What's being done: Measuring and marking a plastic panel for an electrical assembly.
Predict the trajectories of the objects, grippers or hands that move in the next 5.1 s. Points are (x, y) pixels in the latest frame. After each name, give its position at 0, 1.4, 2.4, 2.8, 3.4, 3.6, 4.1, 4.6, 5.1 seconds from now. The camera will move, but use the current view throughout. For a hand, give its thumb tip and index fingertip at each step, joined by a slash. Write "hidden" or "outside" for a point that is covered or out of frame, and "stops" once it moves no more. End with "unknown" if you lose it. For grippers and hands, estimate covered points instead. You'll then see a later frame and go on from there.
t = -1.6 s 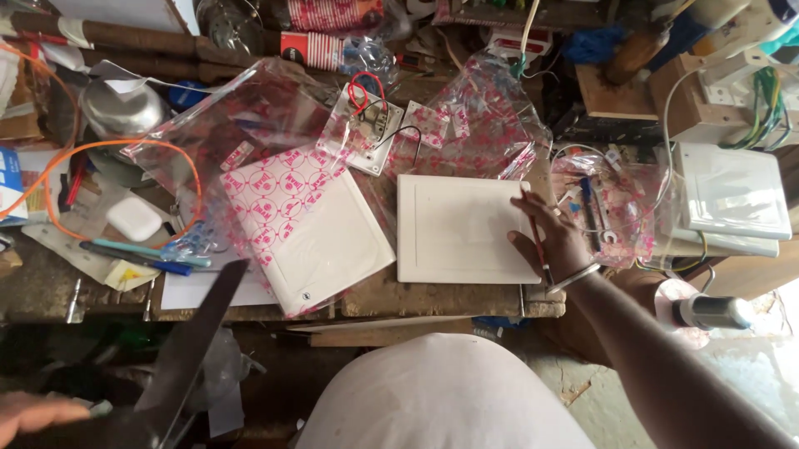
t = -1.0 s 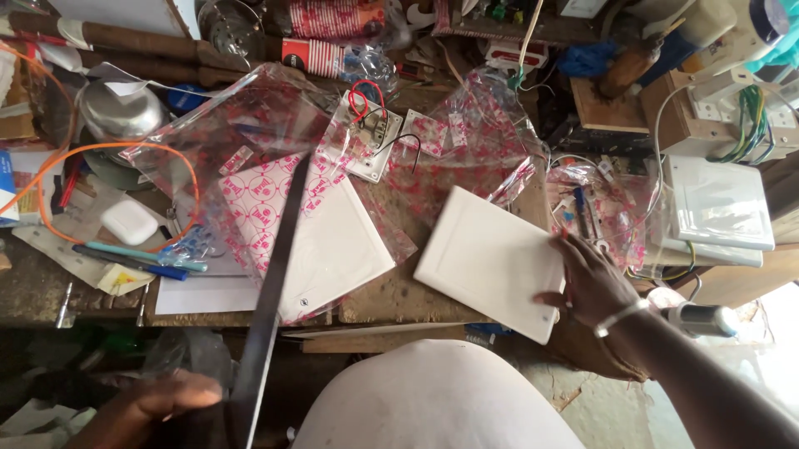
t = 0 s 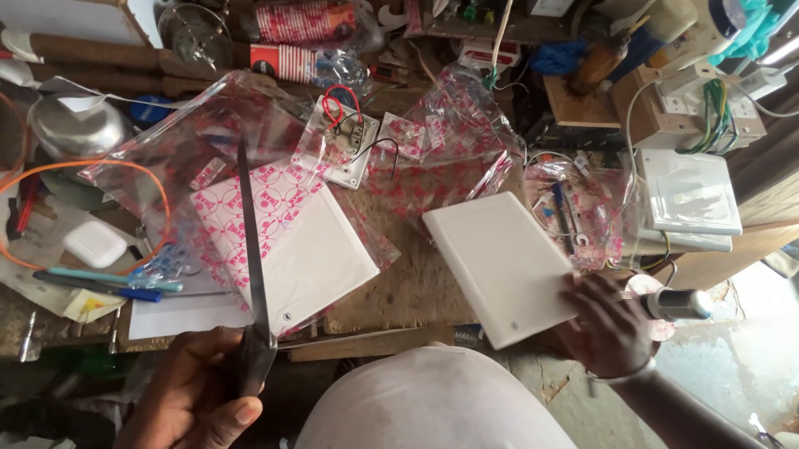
metal try square: (256, 274) (412, 282) (466, 281) stops
white plastic panel: (502, 268) (452, 269) (433, 271) stops
red pencil: hidden (523, 329) (513, 325) (516, 324) (543, 335) (538, 338) (538, 339) (537, 325) (537, 318)
left hand: (249, 407)/(238, 343) (371, 351)/(394, 320) (444, 363)/(468, 297) (453, 365)/(476, 293) stops
right hand: (560, 317)/(560, 292) (497, 329)/(510, 292) (488, 338)/(499, 302) (491, 339)/(500, 301) (516, 318)/(512, 308) (511, 324)/(510, 312) (506, 320)/(502, 313) (501, 304)/(497, 297) (499, 297)/(494, 288)

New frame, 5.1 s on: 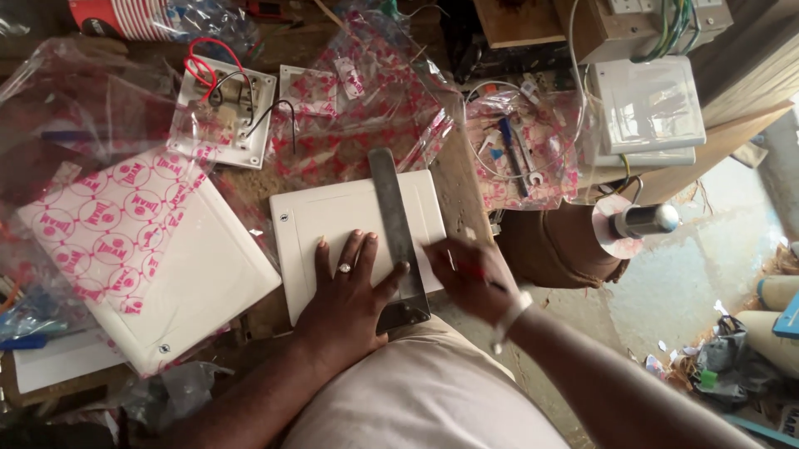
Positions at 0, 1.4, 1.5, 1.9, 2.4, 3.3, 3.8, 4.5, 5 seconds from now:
metal try square: (398, 243) (349, 246) (355, 247) (368, 253) (334, 252) (306, 231) (321, 245) (361, 253) (376, 243)
white plastic panel: (362, 246) (362, 238) (362, 239) (369, 251) (372, 253) (395, 239) (372, 242) (360, 243) (361, 239)
red pencil: (474, 272) (453, 269) (453, 269) (462, 284) (416, 203) (477, 257) (451, 254) (443, 286) (453, 282)
left hand: (392, 338)/(408, 260) (339, 337)/(355, 265) (348, 336)/(362, 264) (365, 348)/(372, 274) (343, 338)/(331, 281) (323, 318)/(310, 268) (328, 336)/(327, 277) (356, 319)/(373, 291) (389, 333)/(388, 256)
right hand: (431, 258)/(425, 248) (429, 274)/(430, 247) (429, 274)/(430, 248) (436, 295)/(437, 260) (391, 233)/(395, 180) (457, 283)/(446, 229) (421, 290)/(435, 227) (425, 299)/(430, 260) (433, 295)/(440, 262)

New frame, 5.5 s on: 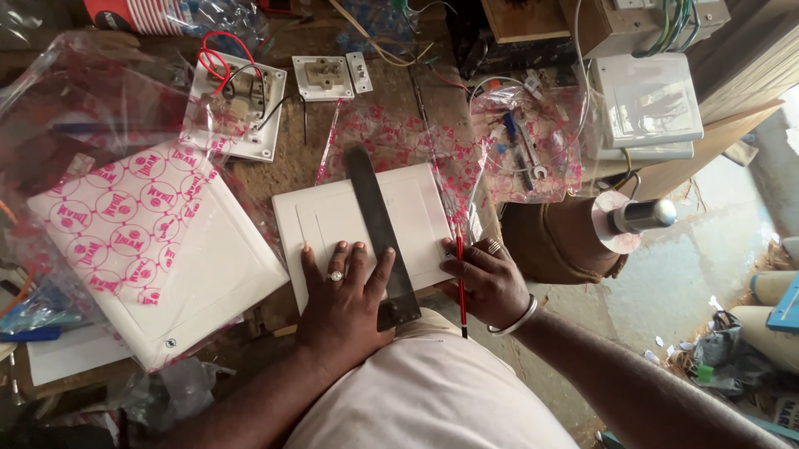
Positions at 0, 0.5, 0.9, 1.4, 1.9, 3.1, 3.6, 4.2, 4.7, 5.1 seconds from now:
red pencil: (461, 281) (461, 282) (483, 282) (456, 294) (422, 235) (458, 255) (454, 260) (427, 232) (438, 232) (463, 216)
left hand: (399, 329)/(391, 244) (399, 330)/(393, 243) (388, 335)/(389, 243) (385, 331)/(388, 243) (389, 334)/(389, 244) (394, 331)/(390, 243) (394, 331)/(392, 242) (389, 334)/(392, 245) (392, 332)/(392, 244) (382, 329)/(384, 257)
right hand: (440, 289)/(444, 264) (439, 289)/(443, 263) (447, 272)/(441, 242) (431, 283)/(426, 271) (409, 235)/(400, 219) (431, 247)/(427, 237) (428, 253)/(422, 242) (411, 228)/(404, 216) (413, 225)/(406, 214) (441, 210)/(431, 190)

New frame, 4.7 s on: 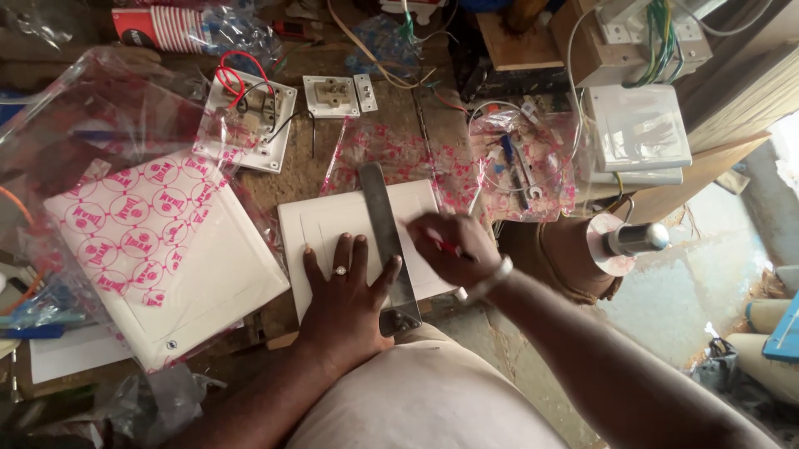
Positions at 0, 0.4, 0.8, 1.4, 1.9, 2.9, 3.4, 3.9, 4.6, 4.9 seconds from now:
metal try square: (388, 249) (377, 238) (301, 240) (278, 233) (251, 248) (264, 237) stops
white plastic panel: (367, 251) (370, 247) (369, 252) (377, 242) (464, 109) (511, 102) (528, 177) (439, 188) (405, 190) (399, 198)
red pencil: (443, 244) (468, 229) (414, 196) (426, 184) (568, 158) (605, 191) (622, 206) (513, 197) (468, 221) (466, 223)
clear wrapper with pink print: (406, 165) (406, 165) (406, 165) (406, 165) (406, 165) (378, 200) (182, 215) outside outside outside
left hand: (395, 341)/(398, 255) (385, 338)/(390, 267) (314, 337)/(333, 289) (299, 322)/(315, 284) (292, 333)/(278, 281) (347, 238)/(341, 246) (39, 212)/(13, 213) outside outside outside
right hand: (420, 237)/(413, 226) (447, 222)/(439, 203) (399, 205)/(390, 177) (401, 196)/(398, 174) (527, 123)/(516, 117) (581, 145)/(576, 141) (589, 177)/(575, 168) (490, 189)/(498, 174) (449, 223)/(454, 194) (447, 222)/(454, 196)

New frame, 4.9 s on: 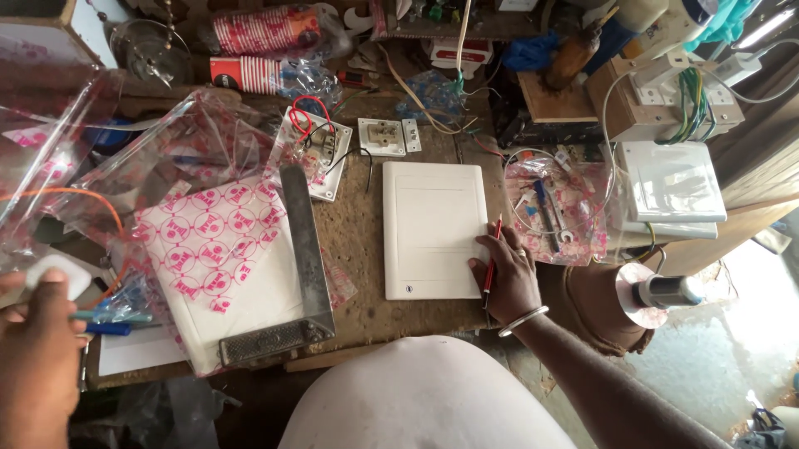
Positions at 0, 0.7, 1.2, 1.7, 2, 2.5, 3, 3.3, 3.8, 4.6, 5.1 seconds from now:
red pencil: (491, 264) (490, 269) (491, 269) (491, 269) (489, 267) (494, 270) (433, 174) (454, 165) (535, 160) (490, 143) (488, 147)
large clear plastic bag with pink tint: (181, 152) (181, 152) (181, 152) (181, 152) (178, 129) (189, 109) (198, 127) (183, 138) (165, 95) (195, 104) (195, 104)
white socket plate with red and black wires: (311, 153) (311, 153) (324, 155) (326, 155) (334, 121) (361, 69) (386, 166) (382, 133) (470, 166) (439, 166) (438, 168)
left hand: (54, 284)/(51, 291) (357, 190)/(343, 162) (325, 155)/(293, 87) (327, 145)/(284, 72) (311, 131)/(308, 94) (348, 97)/(314, 45) (345, 164)/(358, 135) (324, 175)/(317, 105) (342, 142)/(331, 122) (445, 271)/(434, 214) (447, 271)/(437, 211)
right hand: (472, 263)/(480, 238) (470, 269)/(479, 245) (471, 269)/(479, 246) (470, 269)/(479, 247) (469, 268)/(478, 245) (471, 270)/(480, 247) (402, 197)/(409, 148) (424, 166)/(430, 143) (508, 166)/(504, 147) (462, 158)/(465, 137) (460, 162)/(463, 137)

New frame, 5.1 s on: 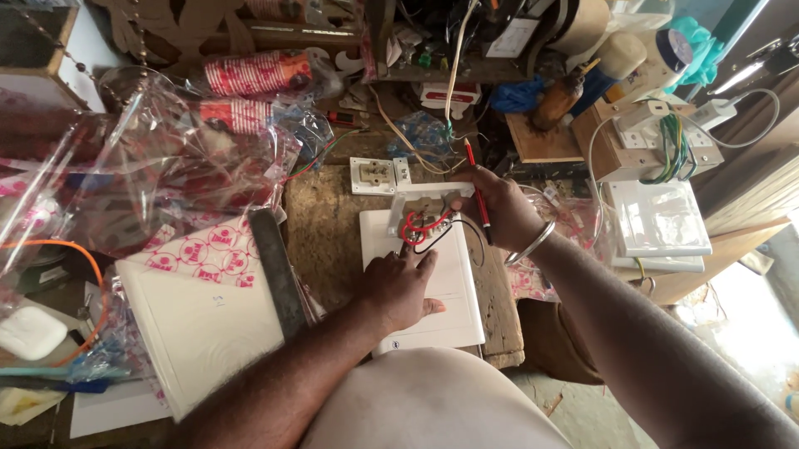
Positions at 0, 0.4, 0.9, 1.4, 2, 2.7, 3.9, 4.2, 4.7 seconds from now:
red pencil: (478, 190) (475, 191) (477, 197) (524, 206) (534, 232) (501, 230) (502, 230) (536, 173) (323, 217)
right hand: (452, 204)/(454, 181) (451, 208)/(454, 187) (451, 211)/(455, 190) (514, 217)/(516, 178) (510, 242)/(511, 235) (490, 227)/(481, 233) (485, 229)/(477, 236) (541, 171)/(548, 163) (326, 230)/(306, 213)

